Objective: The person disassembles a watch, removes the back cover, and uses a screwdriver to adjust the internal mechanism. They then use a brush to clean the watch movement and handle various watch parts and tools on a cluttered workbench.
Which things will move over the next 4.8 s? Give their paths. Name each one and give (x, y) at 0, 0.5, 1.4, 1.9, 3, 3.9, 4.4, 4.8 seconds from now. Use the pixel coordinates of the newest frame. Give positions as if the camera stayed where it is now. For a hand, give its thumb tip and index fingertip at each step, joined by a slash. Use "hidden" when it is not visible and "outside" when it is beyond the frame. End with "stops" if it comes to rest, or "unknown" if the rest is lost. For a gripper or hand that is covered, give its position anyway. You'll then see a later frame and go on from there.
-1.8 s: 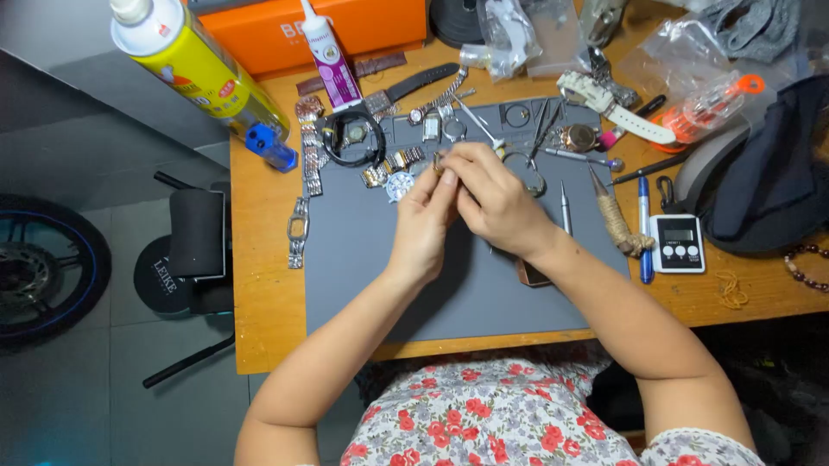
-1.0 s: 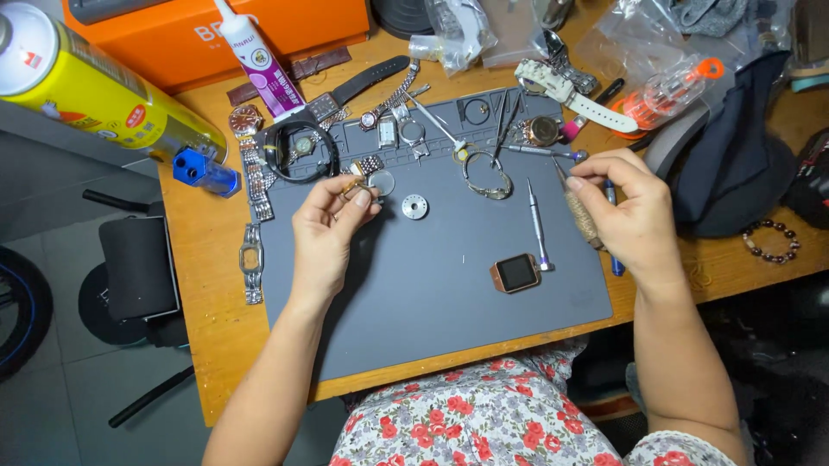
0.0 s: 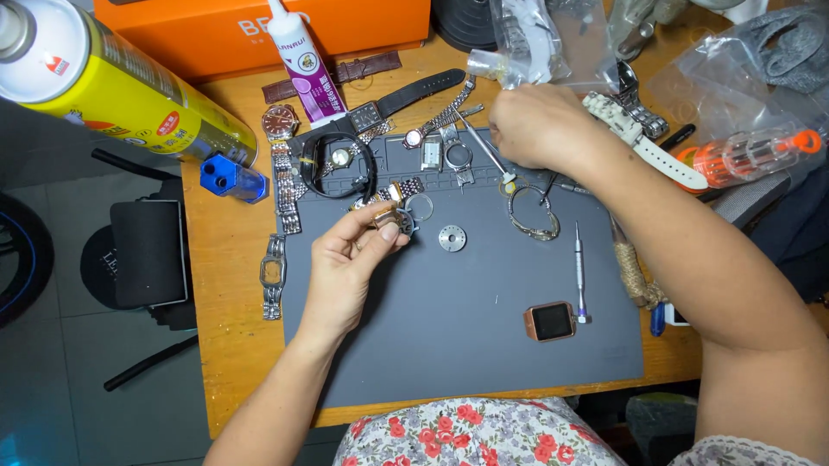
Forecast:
small gold watch case: (387, 217) (393, 218) (388, 235) (387, 236) (396, 235) (431, 181) (429, 195) (418, 214)
tiny metal pin: (496, 299) (496, 299) (496, 299) (496, 299) (493, 256) (445, 147) (439, 166) (449, 184)
left hand: (390, 232)/(393, 206) (397, 237)/(396, 204) (396, 244)/(391, 217) (395, 250)/(394, 220) (403, 242)/(403, 214) (432, 176)/(439, 173) (420, 192)/(432, 195) (421, 230)/(428, 192)
right hand: (507, 133)/(508, 138) (502, 130)/(503, 130) (492, 326)/(495, 314) (489, 322)/(489, 306) (493, 271)/(492, 273) (443, 152)/(438, 158) (443, 191)/(428, 183) (453, 206)/(453, 214)

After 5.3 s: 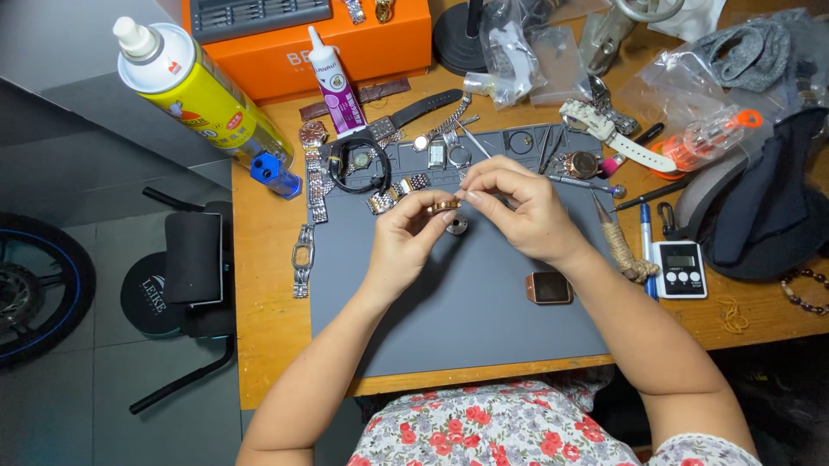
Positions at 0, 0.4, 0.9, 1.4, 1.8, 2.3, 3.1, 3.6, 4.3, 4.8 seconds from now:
small gold watch case: (443, 205) (443, 209) (442, 210) (441, 210) (437, 216) (438, 210) (436, 206) (436, 208) (428, 196) (432, 200)
left hand: (456, 217)/(453, 199) (454, 216)/(455, 202) (452, 218)/(453, 204) (452, 219)/(451, 205) (454, 224)/(447, 212) (444, 215)/(441, 204) (440, 212)/(440, 203) (444, 218)/(441, 207) (433, 198)/(433, 188) (438, 204)/(436, 189)
right hand: (469, 195)/(468, 197) (462, 201)/(463, 206) (463, 199)/(463, 206) (460, 203)/(459, 206) (455, 207)/(454, 211) (459, 208)/(449, 205) (453, 214)/(445, 203) (450, 216)/(443, 206) (534, 143)/(541, 149) (540, 132)/(545, 138)

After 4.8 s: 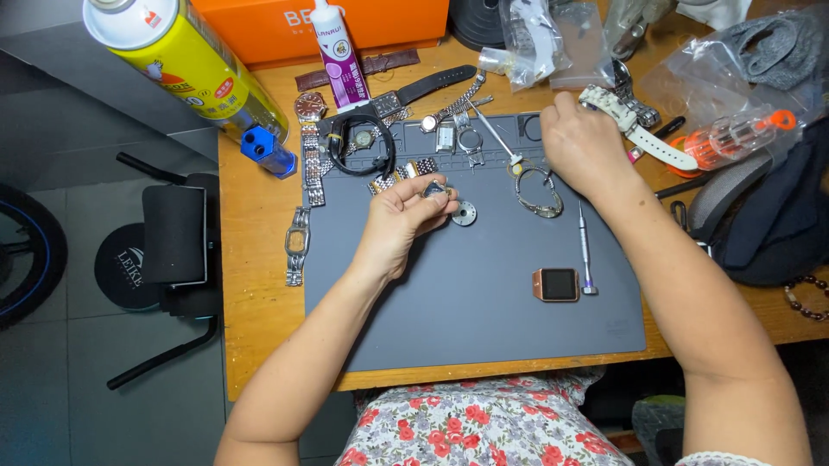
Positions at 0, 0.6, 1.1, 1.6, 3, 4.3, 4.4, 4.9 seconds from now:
tiny gold watch link: hidden (454, 191) (452, 194) (454, 192) (468, 191) hidden hidden (532, 131)
right hand: (553, 120)/(558, 127) (462, 188)/(453, 187) (460, 190)/(451, 190) (462, 185)/(452, 187) (475, 185)/(464, 188) (543, 116)/(544, 115) (542, 117)/(542, 116) (465, 208)/(461, 182)

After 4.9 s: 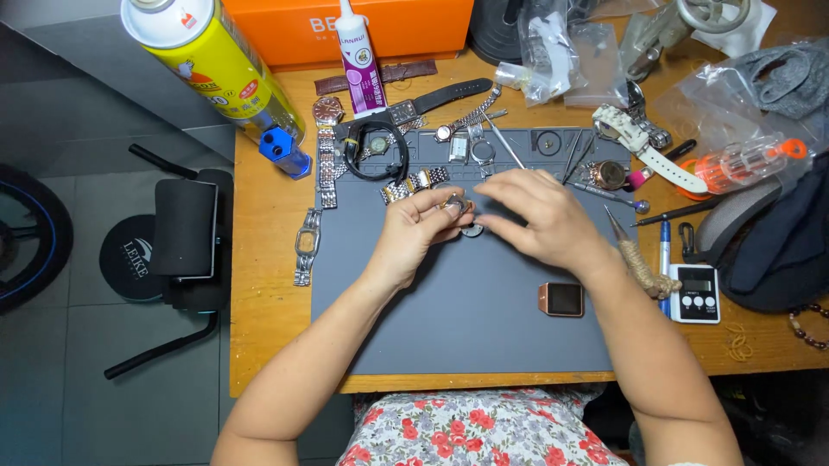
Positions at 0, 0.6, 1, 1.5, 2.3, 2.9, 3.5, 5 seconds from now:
small gold watch case: (457, 205) (462, 210) (458, 213) (465, 211) (472, 215) (476, 213) (465, 201) (468, 228)
silver precision screwdriver: (613, 234) (613, 234) (613, 234) (613, 234) (613, 234) (613, 234) (613, 234) (518, 208)
left hand: (457, 209)/(460, 189) (458, 216)/(464, 196) (459, 218)/(463, 202) (464, 214)/(471, 200) (471, 225)/(475, 209) (476, 228)/(480, 205) (457, 200)/(466, 194) (467, 244)/(472, 216)
right hand: (482, 216)/(479, 190) (476, 214)/(472, 207) (478, 215)/(468, 217) (485, 214)/(481, 218) (501, 189)/(498, 197) (562, 143)/(567, 147) (672, 201)/(666, 193) (512, 240)/(498, 228)

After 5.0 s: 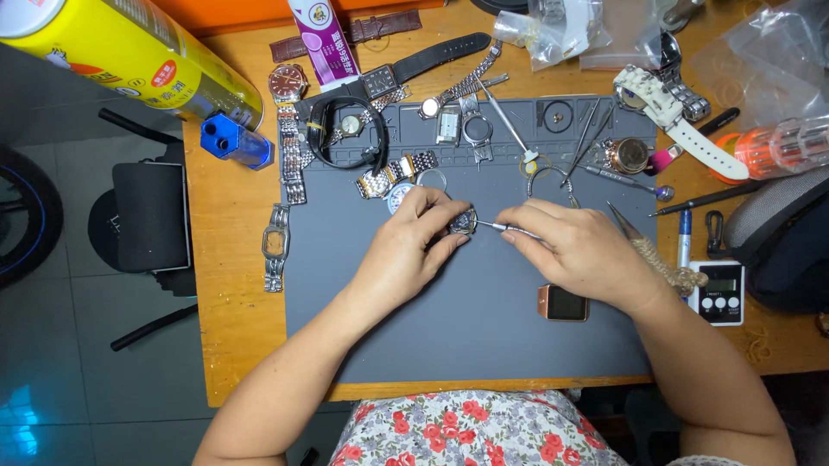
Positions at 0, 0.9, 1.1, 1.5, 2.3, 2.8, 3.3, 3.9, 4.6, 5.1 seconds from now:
small gold watch case: (462, 221) (493, 216) (485, 211) (412, 221) (455, 251) (456, 231) stops
silver precision screwdriver: (516, 230) outside outside (607, 261) (515, 224) (507, 244) (490, 250) (480, 247) (472, 250) (504, 259)
dark navy cloth: (800, 249) outside outside (506, 279) (468, 233) (482, 236) stops
left hand: (461, 240)/(467, 206) (496, 233)/(493, 205) (484, 228)/(483, 203) (399, 268)/(403, 214) (454, 264)/(456, 239) (454, 244)/(459, 216) (457, 245)/(458, 218) stops
right hand: (514, 236)/(498, 221) outside outside (548, 249)/(520, 247) (519, 220)/(503, 190) (526, 247)/(505, 225) (509, 255)/(497, 249) (510, 252)/(491, 246) (505, 261)/(486, 254) (499, 257)/(485, 258)

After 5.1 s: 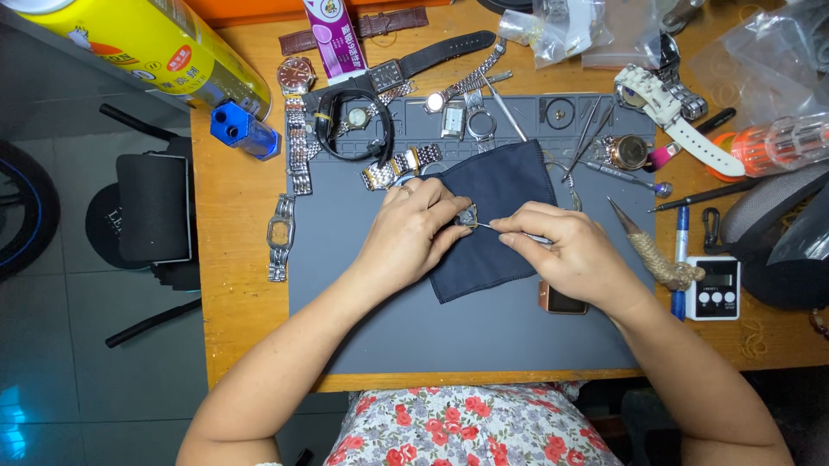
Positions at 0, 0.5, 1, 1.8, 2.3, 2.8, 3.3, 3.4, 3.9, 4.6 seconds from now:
silver precision screwdriver: (518, 233) (487, 226) (487, 229) (489, 230) (483, 226) (489, 231) (496, 218) (493, 220) (486, 216) (480, 216)
right hand: (509, 238)/(494, 239) (510, 230)/(500, 238) (506, 239)/(499, 242) (503, 240)/(494, 243) (513, 232)/(502, 239) (505, 237)/(494, 241) (520, 225)/(513, 226) (519, 229)/(510, 227) (515, 226)/(506, 226) (513, 226)/(501, 228)

